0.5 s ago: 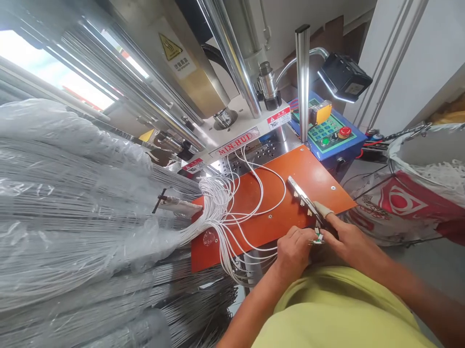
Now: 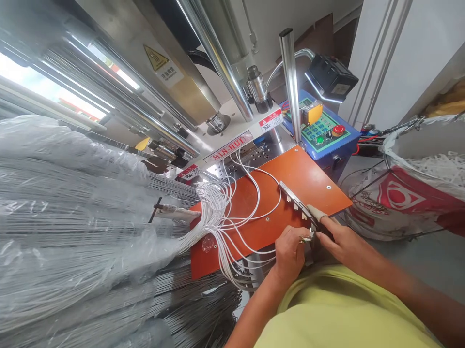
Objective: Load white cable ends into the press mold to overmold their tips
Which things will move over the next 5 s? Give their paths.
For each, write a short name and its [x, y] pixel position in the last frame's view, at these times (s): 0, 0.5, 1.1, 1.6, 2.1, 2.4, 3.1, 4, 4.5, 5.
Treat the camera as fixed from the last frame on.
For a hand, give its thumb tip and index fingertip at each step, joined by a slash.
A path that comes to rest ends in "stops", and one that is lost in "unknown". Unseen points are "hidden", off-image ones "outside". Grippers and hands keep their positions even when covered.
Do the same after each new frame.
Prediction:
bunch of four white cables: [263, 258] [264, 258] [264, 260] [264, 259] [265, 259] [260, 262] [253, 261] [257, 258] stops
left hand: [303, 239]/[312, 237] [302, 242]/[313, 240] [301, 244]/[313, 241] [301, 243]/[314, 241] [302, 241]/[314, 238] [304, 233]/[307, 231] [301, 230]/[300, 231] [296, 231]/[307, 225] [296, 231]/[307, 225] [297, 226]/[306, 222]
right hand: [320, 233]/[307, 211] [319, 230]/[308, 209] [319, 231]/[306, 209] [318, 230]/[308, 209] [319, 232]/[308, 220] [313, 236]/[312, 220] [311, 233]/[310, 217] [312, 232]/[308, 210] [313, 232]/[308, 213] [309, 231]/[309, 215]

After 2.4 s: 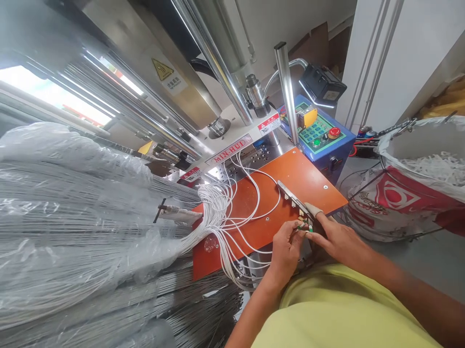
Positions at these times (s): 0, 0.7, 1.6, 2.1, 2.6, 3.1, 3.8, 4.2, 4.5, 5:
bunch of four white cables: [260, 258] [253, 258] [257, 255] [257, 253] [257, 255] [284, 245] [286, 241] stops
left hand: [302, 230]/[305, 228] [299, 228]/[298, 229] [293, 228]/[305, 223] [294, 228]/[304, 222] [295, 224]/[304, 220] [286, 211]/[280, 203] [282, 215]/[281, 204] [289, 220]/[292, 212] [292, 218]/[298, 214] [294, 218]/[298, 214]
right hand: [310, 233]/[309, 219] [308, 231]/[308, 216] [309, 230]/[305, 209] [310, 230]/[305, 212] [307, 229]/[307, 214] [306, 231]/[307, 220] [306, 230]/[306, 215] [305, 230]/[306, 219] stops

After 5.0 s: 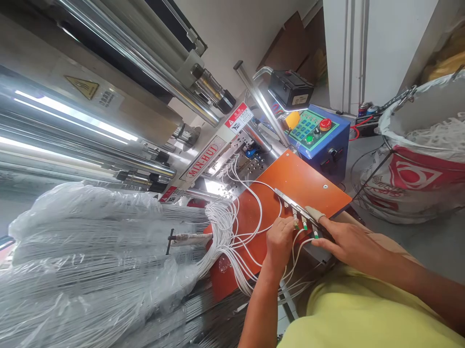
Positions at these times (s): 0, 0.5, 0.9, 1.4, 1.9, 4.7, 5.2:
metal connector fixture bar: [302, 211] [301, 211] [296, 213] [292, 217] [290, 216] [274, 219] [274, 219]
bunch of four white cables: [295, 253] [296, 254] [293, 258] [284, 264] [284, 263] [269, 242] [269, 242]
left hand: [297, 228]/[301, 222] [296, 228]/[300, 221] [297, 227]/[301, 219] [275, 214]/[273, 206] [282, 217]/[284, 213] [232, 175]/[235, 178] [234, 176]/[237, 178]
right hand: [313, 237]/[314, 228] [313, 237]/[310, 226] [313, 236]/[309, 219] [313, 237]/[311, 222] [313, 237]/[309, 216] [300, 155]/[293, 154] unknown

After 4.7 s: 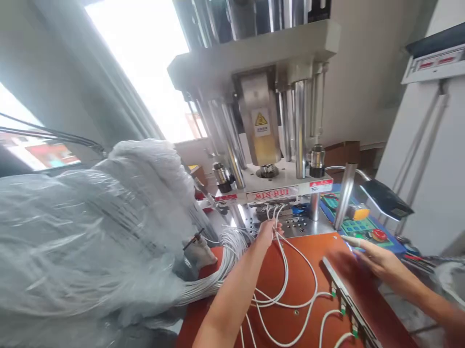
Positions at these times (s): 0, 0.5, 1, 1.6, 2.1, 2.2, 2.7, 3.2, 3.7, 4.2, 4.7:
metal connector fixture bar: [350, 302] [350, 302] [350, 302] [350, 302] [350, 302] [350, 302] [366, 318] [352, 297] [277, 214] [268, 204] [268, 206]
metal connector fixture bar: hidden hidden [278, 212] [293, 228] [305, 237] [306, 238] [302, 240] stops
bunch of four white cables: [309, 324] [309, 324] [309, 324] [309, 324] [309, 324] [309, 324] outside outside [282, 270] [269, 247] [269, 254]
bunch of four white cables: [282, 251] [275, 244] [280, 251] [213, 222] [210, 237] [210, 237] hidden hidden hidden hidden hidden
left hand: [271, 218]/[273, 223] [270, 220]/[271, 223] [286, 221]/[287, 231] [203, 210]/[205, 212] [185, 220]/[185, 225] [185, 224]/[186, 225] [331, 304]/[338, 277] [328, 290]/[329, 272] [267, 223]/[266, 213] [260, 209]/[255, 203] [256, 205]/[257, 201]

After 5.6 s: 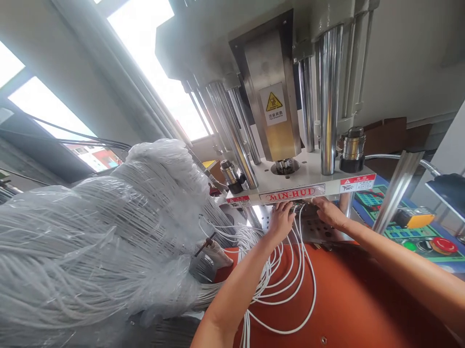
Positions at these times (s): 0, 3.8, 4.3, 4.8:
bunch of four white cables: [299, 263] [303, 274] stops
left hand: [295, 215]/[295, 204] outside outside outside

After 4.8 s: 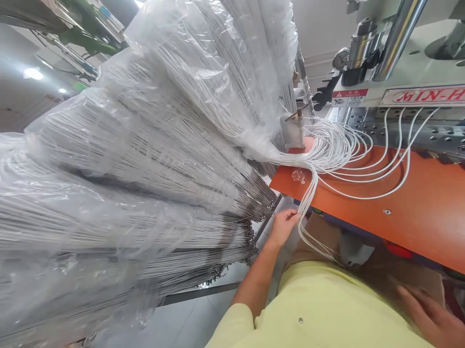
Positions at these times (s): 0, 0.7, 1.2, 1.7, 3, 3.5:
metal connector fixture bar: [442, 159] [442, 159] [442, 159] [442, 159] [442, 159] outside
bunch of four white cables: [305, 208] [323, 221] [348, 227] [356, 245] [324, 221] [322, 215]
left hand: [301, 214]/[302, 213] [322, 224]/[322, 223] [284, 202]/[284, 204] [334, 232]/[329, 204] [442, 237]/[421, 237] [436, 215]/[414, 215]
right hand: [388, 290]/[380, 282] [324, 234]/[317, 228] [374, 271]/[360, 260] [434, 287]/[446, 304] outside outside

